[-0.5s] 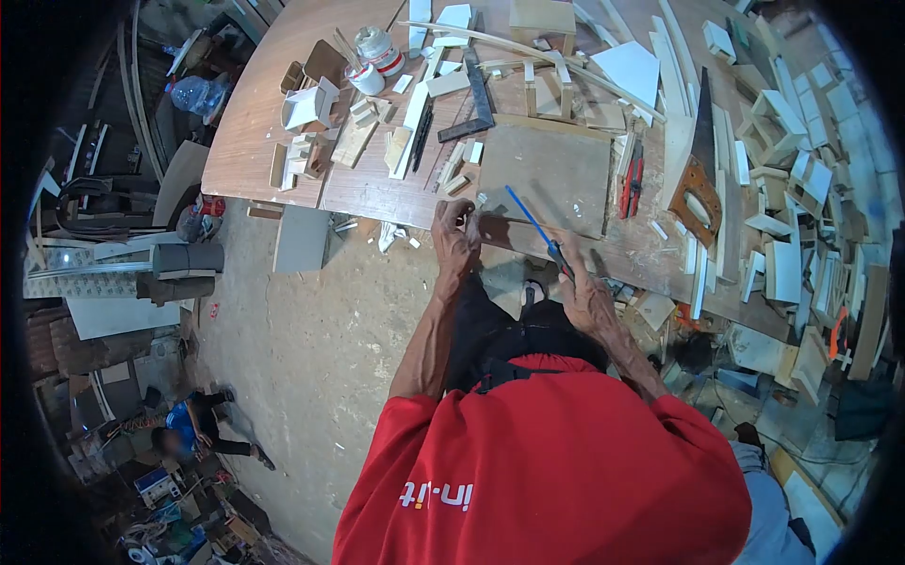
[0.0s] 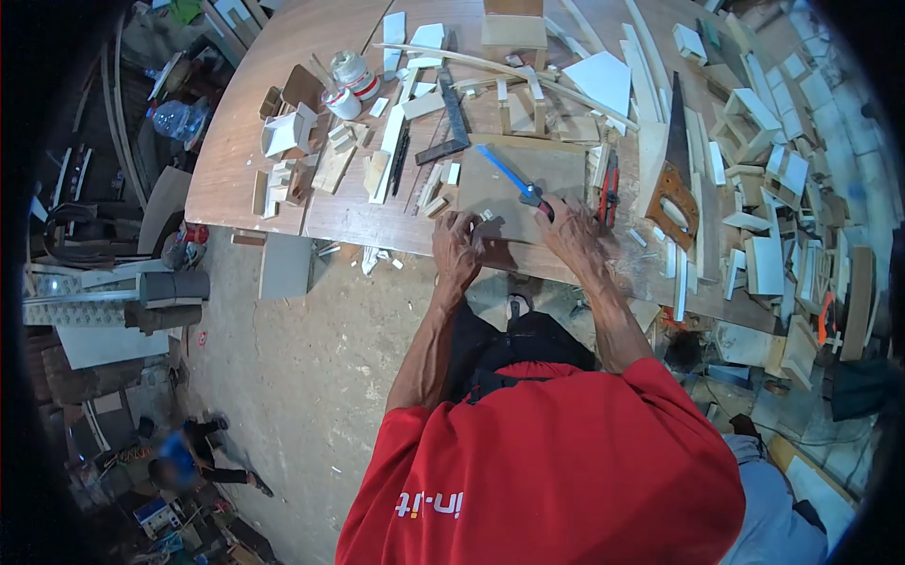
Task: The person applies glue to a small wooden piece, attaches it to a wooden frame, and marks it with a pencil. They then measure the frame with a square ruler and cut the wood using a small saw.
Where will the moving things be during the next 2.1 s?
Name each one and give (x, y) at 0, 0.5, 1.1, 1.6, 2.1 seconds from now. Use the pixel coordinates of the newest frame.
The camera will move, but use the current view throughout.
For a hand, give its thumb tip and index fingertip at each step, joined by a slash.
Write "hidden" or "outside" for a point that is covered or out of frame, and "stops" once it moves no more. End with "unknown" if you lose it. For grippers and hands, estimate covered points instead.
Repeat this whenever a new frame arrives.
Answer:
red utility knife: (608, 189) (612, 174) (529, 231) (509, 231) (510, 238)
right hand: (542, 212)/(547, 199) (608, 192)/(625, 187) (530, 245)/(537, 242) (513, 248)/(522, 243) (518, 259)/(525, 252)

